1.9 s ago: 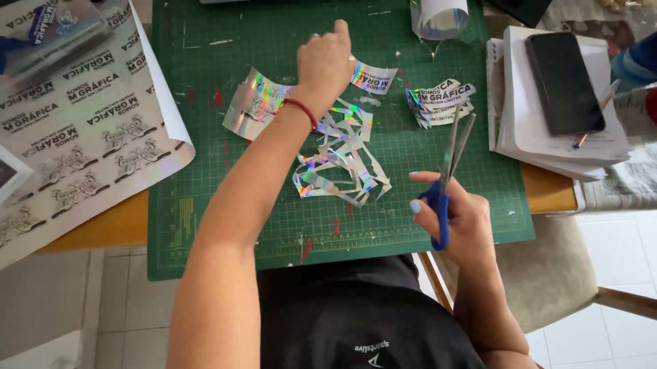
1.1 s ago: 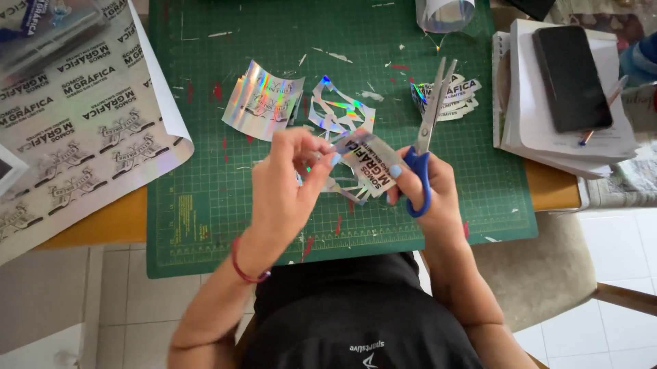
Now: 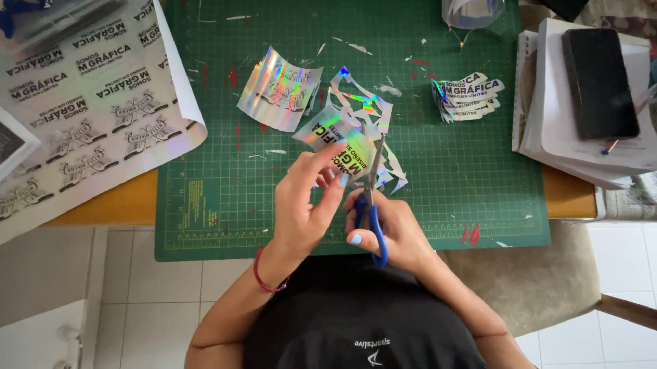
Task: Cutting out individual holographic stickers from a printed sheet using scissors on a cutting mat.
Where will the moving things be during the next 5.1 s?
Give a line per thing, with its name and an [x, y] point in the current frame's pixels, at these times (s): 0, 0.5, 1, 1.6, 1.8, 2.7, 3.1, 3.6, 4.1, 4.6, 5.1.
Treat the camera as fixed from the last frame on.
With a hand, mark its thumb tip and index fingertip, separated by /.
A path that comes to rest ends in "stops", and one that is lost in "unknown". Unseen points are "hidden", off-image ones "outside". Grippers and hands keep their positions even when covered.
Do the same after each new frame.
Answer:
blue-handled scissors: [370, 195] [372, 195] [371, 196] [374, 198] [375, 198] [374, 196] [378, 197] [378, 197] stops
holographic 'Somos M Gráfica' sticker: [337, 142] [334, 142] [331, 140] [333, 142] [334, 143] [334, 144] [341, 153] [345, 155] [347, 154] stops
left hand: [341, 176]/[341, 145] [343, 179]/[338, 144] [341, 179]/[336, 143] [346, 181]/[339, 147] [346, 182]/[338, 148] [347, 182]/[340, 147] [352, 188]/[349, 154] [354, 188]/[353, 155] [355, 188]/[358, 155] stops
right hand: [344, 239]/[344, 209] [348, 242]/[347, 216] [352, 241]/[353, 218] [353, 248]/[349, 218] [353, 248]/[349, 216] [353, 243]/[354, 221] [353, 245]/[351, 218] [356, 245]/[354, 219] [357, 242]/[356, 220] stops

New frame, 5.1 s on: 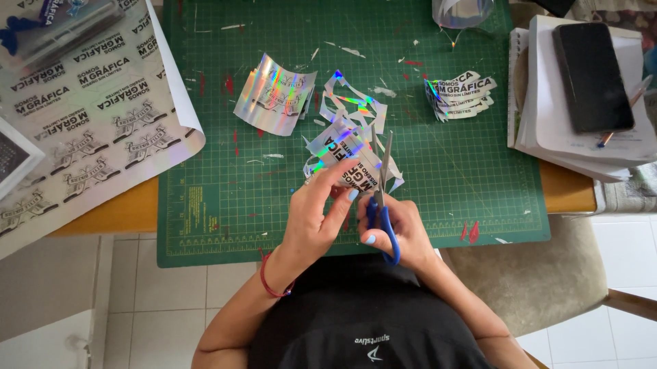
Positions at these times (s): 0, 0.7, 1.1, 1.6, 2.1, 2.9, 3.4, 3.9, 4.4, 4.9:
blue-handled scissors: [379, 197] [374, 194] [374, 194] [363, 198] [361, 200] [360, 203] stops
holographic 'Somos M Gráfica' sticker: [347, 156] [344, 150] [343, 149] [344, 136] [341, 137] [360, 151] stops
left hand: [352, 191]/[354, 159] [337, 185]/[340, 152] [341, 184]/[352, 166] [338, 176]/[313, 135] [333, 171]/[335, 183] [329, 180]/[325, 197] [335, 179]/[332, 196] [337, 177]/[331, 199] [340, 179]/[331, 203] [337, 179]/[333, 198]
right hand: [358, 240]/[357, 219] [354, 235]/[357, 221] [353, 235]/[357, 221] [345, 240]/[349, 225] [343, 245]/[345, 226] [346, 250]/[343, 226] [348, 252]/[341, 224] stops

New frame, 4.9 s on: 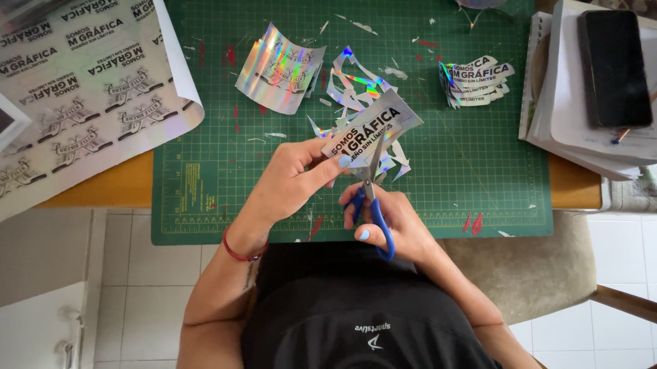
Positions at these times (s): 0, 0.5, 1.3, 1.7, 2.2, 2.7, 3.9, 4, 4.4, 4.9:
blue-handled scissors: [370, 191] [368, 190] [366, 193] [364, 194] [363, 193] [372, 190] [382, 184] [382, 184] [382, 183] [375, 190]
holographic 'Somos M Gráfica' sticker: [371, 130] [370, 132] [378, 141] [377, 141] [378, 143] [377, 135] [366, 140] [366, 140] [367, 141] [354, 150]
left hand: [345, 161]/[339, 181] [342, 161]/[336, 181] [339, 158]/[335, 175] [337, 156]/[333, 171] [336, 156]/[334, 173] [350, 167]/[346, 187] [375, 173]/[369, 198] [377, 171]/[370, 196] [372, 172]/[368, 194] [348, 138]/[332, 171]
right hand: [355, 238]/[342, 204] [355, 240]/[346, 210] [354, 243]/[347, 219] [355, 240]/[351, 219] [354, 238]/[354, 220] [358, 237]/[351, 215] [370, 234]/[357, 210] [368, 231]/[357, 210] [363, 230]/[360, 212] [362, 238]/[358, 217]

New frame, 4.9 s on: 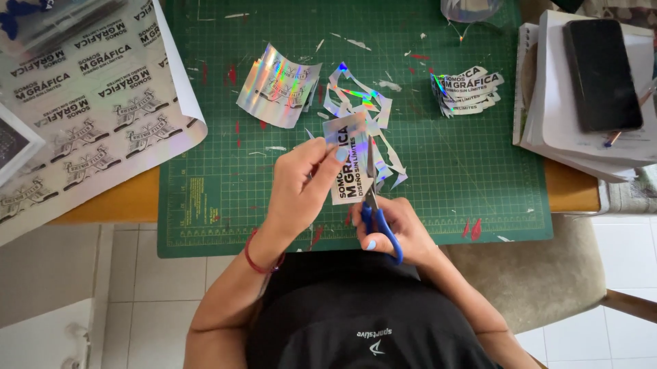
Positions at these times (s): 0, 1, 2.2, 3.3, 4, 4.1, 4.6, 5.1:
holographic 'Somos M Gráfica' sticker: [349, 161] [346, 162] [357, 176] [359, 182] [360, 183] [359, 183] [347, 179] [338, 187]
left hand: [342, 150]/[329, 181] [341, 150]/[336, 182] [352, 165]/[338, 195] [355, 173]/[344, 201] [357, 177]/[348, 205] [359, 175]/[346, 205] [350, 172]/[346, 200] [341, 168]/[329, 193]
right hand: [360, 246]/[356, 226] [354, 240]/[357, 227] [352, 242]/[359, 230] [357, 231]/[367, 224] [356, 227]/[366, 227] [356, 226]/[366, 227] [353, 225]/[361, 228] [351, 235]/[351, 221]

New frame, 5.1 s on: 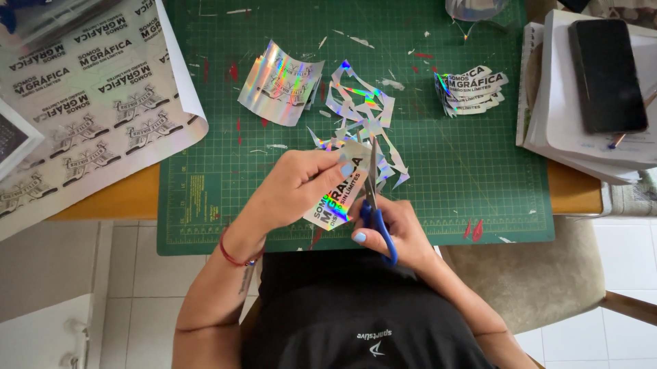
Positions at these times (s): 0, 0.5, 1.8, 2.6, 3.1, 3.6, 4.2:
blue-handled scissors: [371, 197] [374, 198] [360, 201] [371, 198] [377, 201] [384, 197] [385, 196]
holographic 'Somos M Gráfica' sticker: [340, 187] [348, 189] [317, 183] [337, 191] [348, 198] [368, 201] [368, 200]
left hand: [343, 167]/[331, 193] [352, 170]/[338, 198] [332, 172]/[307, 191] [346, 174]/[326, 201] [355, 180]/[332, 210] [373, 184]/[356, 212] [370, 182]/[349, 211]
right hand: [353, 235]/[353, 221] [355, 228]/[355, 220] [353, 247]/[352, 234] [352, 243]/[350, 227] [358, 239]/[365, 230] [366, 233]/[373, 224] [365, 231]/[374, 225]

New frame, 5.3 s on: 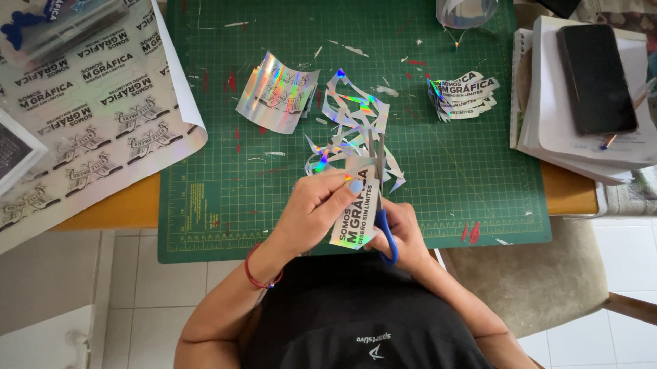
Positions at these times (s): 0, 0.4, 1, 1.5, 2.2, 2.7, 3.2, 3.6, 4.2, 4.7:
blue-handled scissors: [379, 198] [371, 197] [376, 189] [366, 197] [370, 197] [369, 198] [365, 200] stops
holographic 'Somos M Gráfica' sticker: [355, 204] [327, 189] [339, 174] [325, 172] [333, 179] [329, 175] [324, 170] [323, 169] [321, 165] [321, 160]
left hand: [360, 185]/[342, 215] [336, 172]/[324, 199] [377, 210]/[369, 198] [351, 166]/[353, 165] [364, 173]/[357, 160] [357, 169]/[354, 165] [351, 164]/[356, 168] [347, 167]/[349, 173] [345, 169]/[345, 180] [341, 162]/[338, 172]
right hand: [356, 231]/[364, 231] [352, 226]/[358, 232] [358, 217]/[359, 221] [341, 229]/[345, 223] [344, 231]/[349, 219] [346, 231]/[345, 217] [347, 235]/[349, 224] [348, 235]/[351, 227] [347, 233]/[353, 231] [348, 236]/[353, 233]

